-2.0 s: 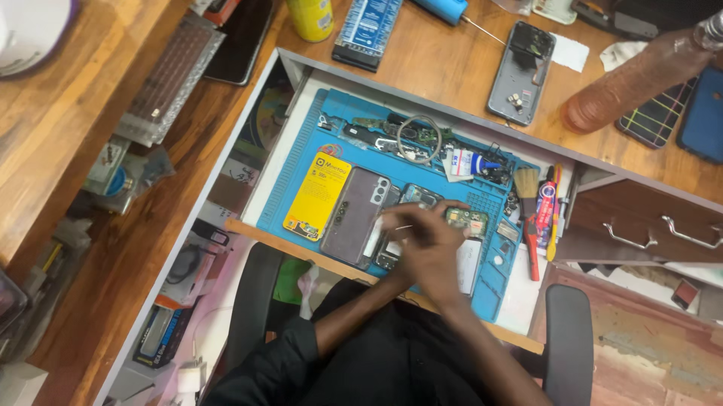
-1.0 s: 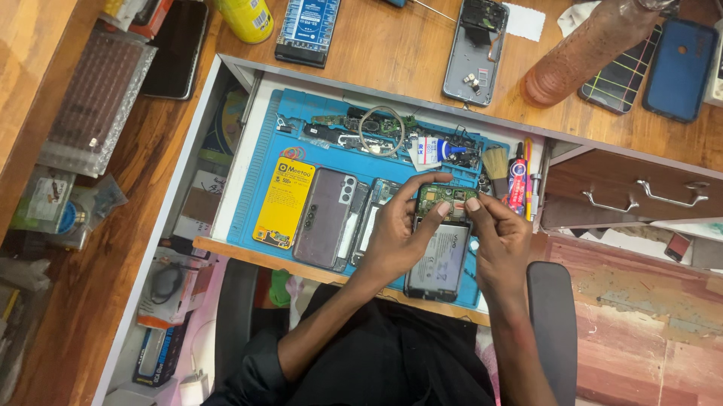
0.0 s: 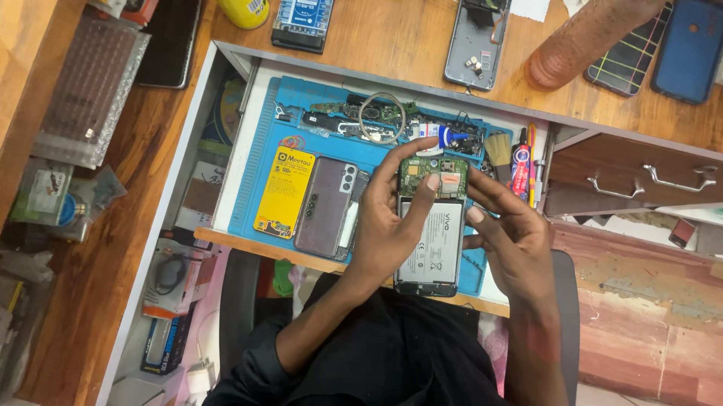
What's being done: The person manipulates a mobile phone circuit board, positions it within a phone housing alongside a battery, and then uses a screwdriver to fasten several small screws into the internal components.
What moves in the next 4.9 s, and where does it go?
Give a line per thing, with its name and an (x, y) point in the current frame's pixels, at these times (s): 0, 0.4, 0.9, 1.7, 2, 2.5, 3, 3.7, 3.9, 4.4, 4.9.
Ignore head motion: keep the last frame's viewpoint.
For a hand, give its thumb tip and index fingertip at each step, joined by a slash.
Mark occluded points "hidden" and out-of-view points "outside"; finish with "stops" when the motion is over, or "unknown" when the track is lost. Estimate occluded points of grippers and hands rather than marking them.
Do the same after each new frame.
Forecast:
opened phone with green circuit board and battery: (432, 226) (425, 223) (422, 223) (418, 228) (419, 227) (417, 231) (420, 230) (419, 230) (418, 226) (419, 220) (418, 218)
left hand: (438, 179)/(437, 141) (444, 180)/(432, 141) (444, 186)/(431, 151) (445, 197)/(432, 161) (440, 203)/(433, 161) (440, 203)/(433, 161) (445, 205)/(434, 164) (444, 205)/(436, 171) (442, 199)/(433, 164) (444, 198)/(436, 165) (439, 193)/(433, 162)
right hand: (471, 213)/(471, 171) (464, 221)/(466, 173) (457, 221)/(462, 177) (454, 216)/(456, 191) (454, 214)/(458, 193) (455, 217)/(457, 190) (455, 212)/(456, 193) (456, 209)/(454, 195) (455, 209)/(451, 192) (451, 205)/(446, 187) (449, 203)/(445, 183)

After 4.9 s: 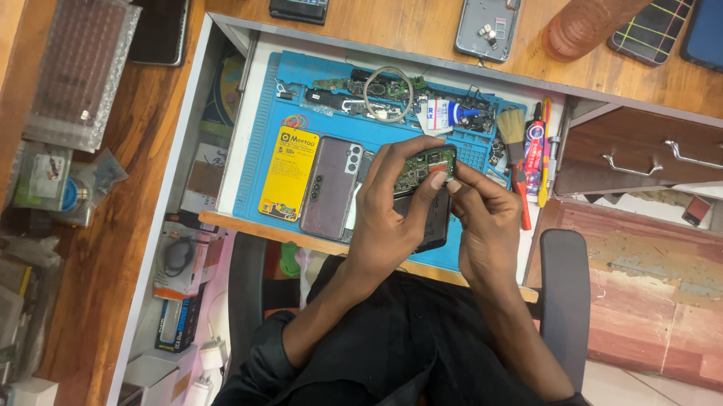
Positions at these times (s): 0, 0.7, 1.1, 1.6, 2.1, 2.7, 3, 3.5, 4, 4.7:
left hand: (443, 174)/(437, 140) (442, 176)/(431, 141) (439, 177)/(430, 142) (433, 174)/(429, 145) (437, 175)/(424, 140) (429, 176)/(423, 139) (430, 176)/(423, 140) (429, 177)/(423, 140) (432, 176)/(428, 141) (435, 181)/(431, 146)
right hand: (454, 183)/(451, 161) (448, 178)/(442, 160) (450, 187)/(451, 161) (449, 187)/(452, 158) (446, 185)/(450, 156) (444, 182)/(448, 153) (441, 182)/(445, 151) (439, 185)/(445, 153) (442, 181)/(446, 153) (445, 182)/(453, 157)

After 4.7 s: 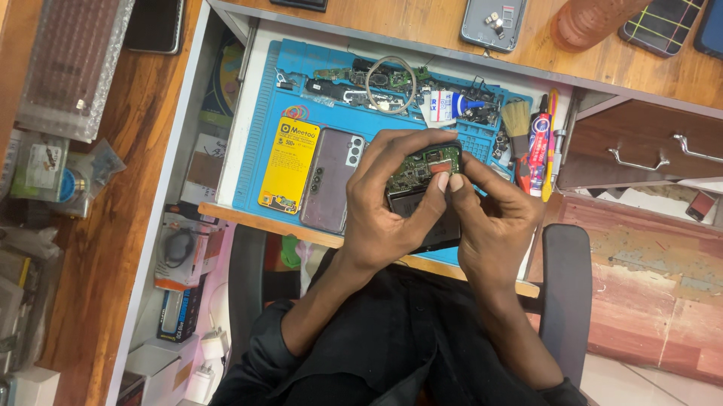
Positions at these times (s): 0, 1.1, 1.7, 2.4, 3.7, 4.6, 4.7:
left hand: (445, 177)/(443, 140) (448, 181)/(452, 163) (441, 174)/(449, 152) (434, 179)/(444, 164) (439, 181)/(417, 104) (422, 171)/(430, 154) (419, 169)/(431, 151)
right hand: (454, 177)/(462, 151) (474, 167)/(477, 139) (459, 174)/(472, 145) (456, 177)/(467, 146) (468, 174)/(472, 144) (452, 177)/(466, 138) (451, 177)/(464, 139)

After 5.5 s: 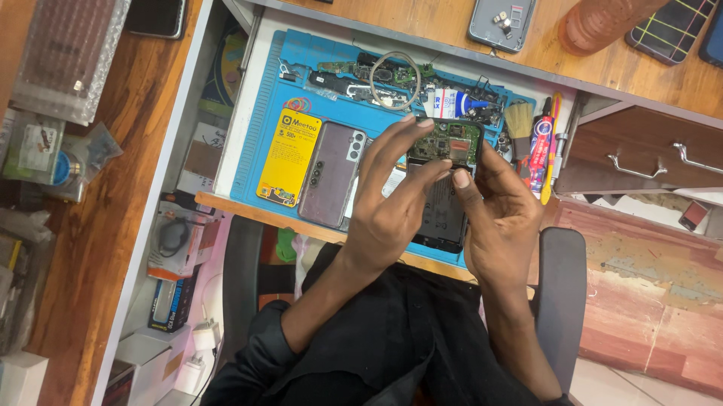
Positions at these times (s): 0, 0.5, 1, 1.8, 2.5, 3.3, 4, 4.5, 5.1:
opened phone with green circuit board and battery: (442, 185) (438, 185) (445, 187) (450, 192) (448, 191) (441, 193) (442, 193) (456, 197) (445, 226)
left hand: (441, 176)/(445, 159) (437, 165)/(444, 156) (447, 187)/(426, 138) (449, 201)/(431, 147) (447, 199)/(432, 144) (441, 194)/(425, 141) (442, 197)/(427, 142) (438, 208)/(424, 136) (429, 202)/(436, 195)
right hand: (458, 175)/(475, 139) (452, 175)/(470, 136) (468, 173)/(476, 139) (469, 173)/(477, 147) (454, 173)/(468, 143) (480, 171)/(473, 138) (471, 167)/(462, 148) (471, 166)/(458, 144) (458, 185)/(448, 166)

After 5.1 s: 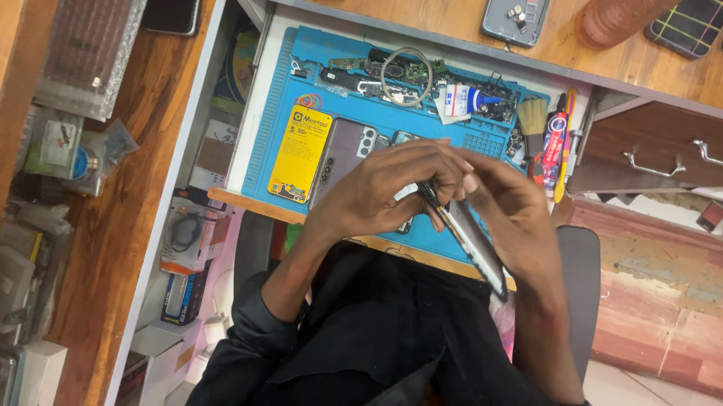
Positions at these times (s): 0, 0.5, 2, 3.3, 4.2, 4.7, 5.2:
opened phone with green circuit board and battery: (452, 226) (442, 210) (421, 226) (417, 226) stops
left hand: (435, 201)/(443, 194) (451, 195)/(437, 166) (442, 213)/(428, 199) (440, 221)/(423, 205) (435, 223)/(415, 212) stops
right hand: (465, 185)/(456, 166) (480, 222)/(473, 215) (467, 244)/(460, 231) (458, 245)/(456, 234) (456, 244)/(451, 233) (456, 247)/(451, 235) (455, 249)/(453, 239)

